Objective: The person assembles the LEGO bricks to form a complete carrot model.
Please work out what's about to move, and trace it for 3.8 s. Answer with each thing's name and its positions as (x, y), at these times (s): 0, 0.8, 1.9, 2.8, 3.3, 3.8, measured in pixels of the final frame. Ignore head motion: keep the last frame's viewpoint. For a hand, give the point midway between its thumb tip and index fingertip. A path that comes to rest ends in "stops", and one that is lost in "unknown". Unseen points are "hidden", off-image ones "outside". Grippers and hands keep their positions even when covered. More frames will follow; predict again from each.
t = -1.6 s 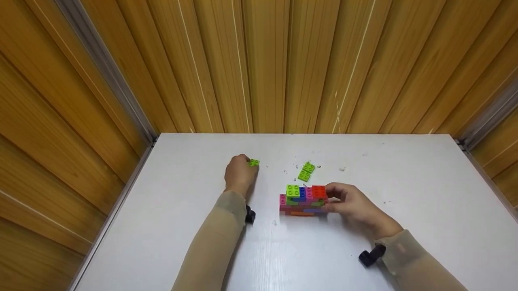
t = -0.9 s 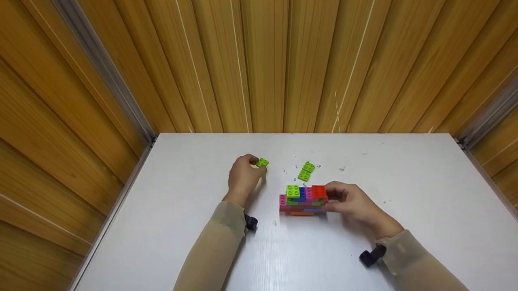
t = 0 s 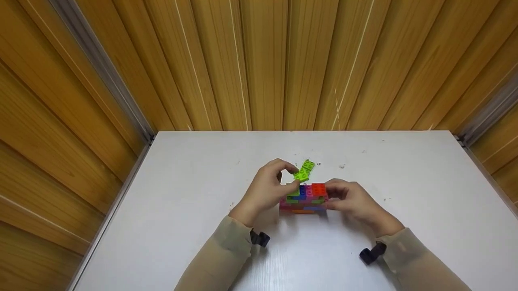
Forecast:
small lime green LEGO plate: (300, 175) (305, 188) stops
left hand: (304, 180) (309, 193) stops

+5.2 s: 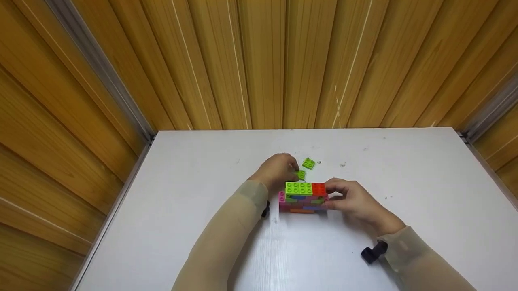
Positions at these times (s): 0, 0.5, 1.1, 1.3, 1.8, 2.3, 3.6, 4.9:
small lime green LEGO plate: (300, 175) (296, 171) (283, 169) (282, 169) (280, 179) (285, 187) stops
left hand: (303, 179) (302, 175) (289, 174) (289, 173) (288, 183) (292, 191) (298, 192) (298, 202)
right hand: (323, 200) (324, 201) (324, 201) (324, 201) (324, 201) (324, 200) (324, 200) (331, 193)

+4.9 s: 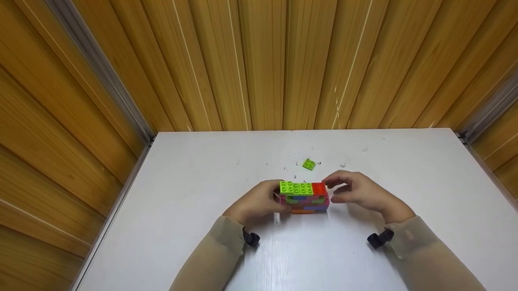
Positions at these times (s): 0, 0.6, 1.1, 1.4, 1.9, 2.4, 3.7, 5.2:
small lime green LEGO plate: (309, 164) (309, 164) (307, 164) (309, 166) (321, 165) (331, 173) (324, 187) (325, 188)
right hand: (331, 194) (321, 164) (310, 168) (313, 169) (324, 169) (336, 177) (327, 191) (335, 186)

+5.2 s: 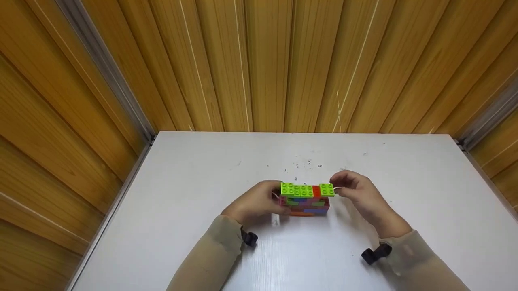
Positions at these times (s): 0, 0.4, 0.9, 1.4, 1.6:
multicolored LEGO carrot model: (305, 204) (305, 203) (305, 201) (305, 186) (305, 181)
small lime green LEGO plate: (307, 191) (307, 190) (306, 187) (307, 168) (308, 163)
small lime green LEGO plate: (287, 188) (287, 189) (286, 184) (288, 164) (289, 158)
small lime green LEGO plate: (327, 190) (327, 189) (326, 185) (326, 167) (325, 161)
left hand: (296, 207) (288, 207) (286, 204) (287, 190) (288, 184)
right hand: (336, 189) (329, 204) (327, 202) (330, 192) (332, 187)

